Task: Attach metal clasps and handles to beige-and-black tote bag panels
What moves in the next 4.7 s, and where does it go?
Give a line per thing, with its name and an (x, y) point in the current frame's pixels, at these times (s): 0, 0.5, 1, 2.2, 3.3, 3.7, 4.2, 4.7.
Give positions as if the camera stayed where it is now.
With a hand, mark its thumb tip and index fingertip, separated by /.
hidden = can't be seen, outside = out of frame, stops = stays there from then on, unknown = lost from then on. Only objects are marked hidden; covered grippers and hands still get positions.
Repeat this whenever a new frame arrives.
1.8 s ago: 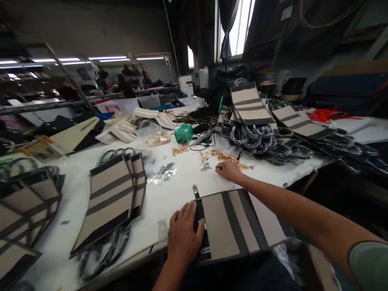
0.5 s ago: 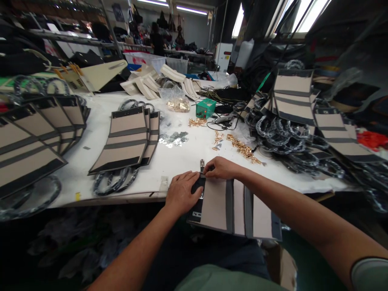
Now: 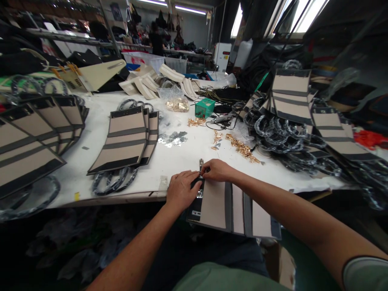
pointed hand tool: (206, 170) (226, 157) (216, 166) (215, 163) (198, 158) (208, 161) (206, 161) (226, 180)
left hand: (200, 182)/(202, 174) (200, 175)/(202, 176) stops
right hand: (205, 176)/(202, 176) (209, 161)/(210, 166) (228, 146)/(224, 155) (214, 147)/(213, 165) (184, 154)/(194, 168) (206, 150)/(207, 165) (201, 155)/(203, 170) (223, 186)/(218, 179)

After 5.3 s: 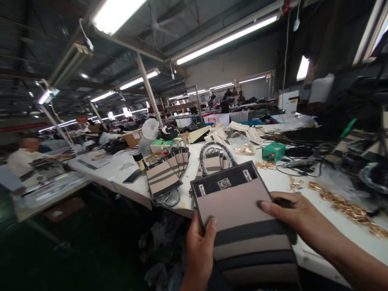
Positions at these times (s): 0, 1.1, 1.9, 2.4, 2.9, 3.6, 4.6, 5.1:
beige-and-black tote bag panel: (246, 230) (167, 167) stops
beige-and-black tote bag panel: (212, 162) (209, 173) (213, 167) (278, 225) (294, 246) (254, 241) (239, 237) (236, 238)
pointed hand tool: (283, 202) (272, 206) (277, 206) (314, 219) (318, 247) (322, 283) (325, 255) hidden
left hand: (214, 220)/(207, 206) (203, 167)/(197, 166) (210, 153)/(208, 152) (249, 209)/(252, 210) (252, 219)/(253, 201) (277, 220)/(277, 214) (271, 231)/(274, 219) (269, 230)/(271, 217)
right hand: (262, 203)/(255, 205) (260, 198)/(260, 209) (264, 198)/(262, 209) (311, 224)/(282, 206) (334, 257)/(314, 259) (303, 264)/(299, 278) (308, 246)/(303, 239) (283, 229)/(277, 216)

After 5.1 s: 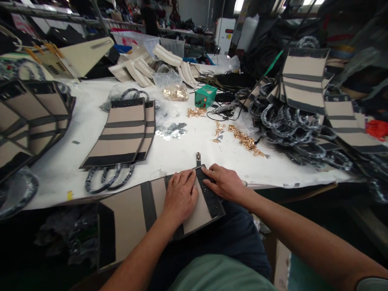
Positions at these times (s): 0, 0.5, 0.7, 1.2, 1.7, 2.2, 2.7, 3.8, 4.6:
pointed hand tool: hidden hidden hidden (225, 157) (223, 137) (213, 158) (204, 164) (206, 165) (208, 163)
small oblong metal backing plate: hidden hidden hidden hidden (215, 140) (204, 166) (199, 173) (201, 172) (202, 171)
left hand: (194, 187)/(197, 172) (193, 187)/(198, 173) (194, 187)/(198, 173) (195, 188)/(198, 174) (194, 186)/(197, 173) (195, 187)/(197, 173) (195, 180)/(197, 173) (197, 176)/(199, 171) (199, 175)/(200, 172)
right hand: (206, 182)/(202, 169) (205, 182)/(201, 170) (206, 182)/(201, 169) (218, 161)/(217, 157) (220, 141)/(219, 141) (210, 166)/(205, 165) (206, 172)/(200, 173) (204, 171)/(200, 171) (206, 171)/(204, 172)

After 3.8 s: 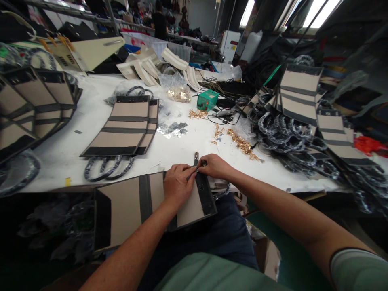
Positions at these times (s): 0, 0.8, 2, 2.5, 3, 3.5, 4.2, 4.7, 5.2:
pointed hand tool: (203, 163) (206, 162) (205, 163) (182, 133) (176, 130) (212, 179) (208, 182) (211, 183) (209, 186)
square metal backing plate: hidden hidden hidden hidden (174, 135) (202, 188) stops
right hand: (201, 169)/(198, 169) (203, 169)/(201, 170) (203, 171)/(200, 169) (179, 137)/(178, 135) (178, 133)/(175, 133) (204, 187)/(202, 185) (203, 186)/(201, 185) (204, 192)/(201, 184) (203, 191)/(200, 184)

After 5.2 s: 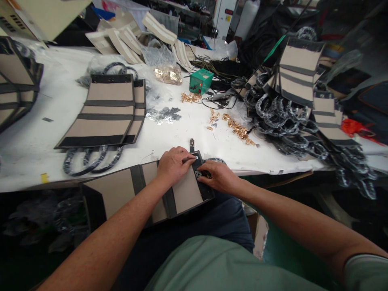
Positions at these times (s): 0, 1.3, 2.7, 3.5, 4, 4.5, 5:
beige-and-black tote bag panel: (149, 194) (152, 192) (155, 194) stops
pointed hand tool: (206, 173) (210, 145) (201, 139) (195, 143) (200, 140) (211, 140) (204, 141)
left hand: (193, 160)/(194, 159) (192, 158)/(194, 157) (191, 157)/(183, 158) unknown
right hand: (200, 179)/(197, 172) (225, 121)/(218, 133) (194, 127)/(199, 145) (178, 139)/(189, 151) (195, 131)/(200, 145) (196, 133)/(200, 146) (193, 135)/(199, 146)

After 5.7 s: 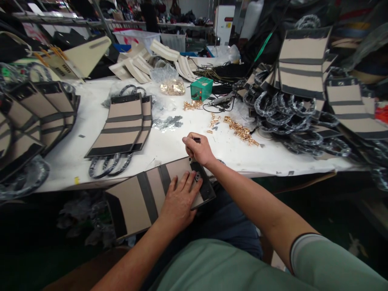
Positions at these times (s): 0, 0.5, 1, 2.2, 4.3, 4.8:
beige-and-black tote bag panel: (158, 194) (158, 194) (158, 194) (155, 196) hidden (206, 262)
pointed hand tool: (195, 143) (205, 153) (207, 165) (185, 170) hidden hidden
right hand: (182, 138)/(190, 148) (201, 136)/(206, 147) (217, 144)/(217, 155) (168, 171)/(181, 176) unknown

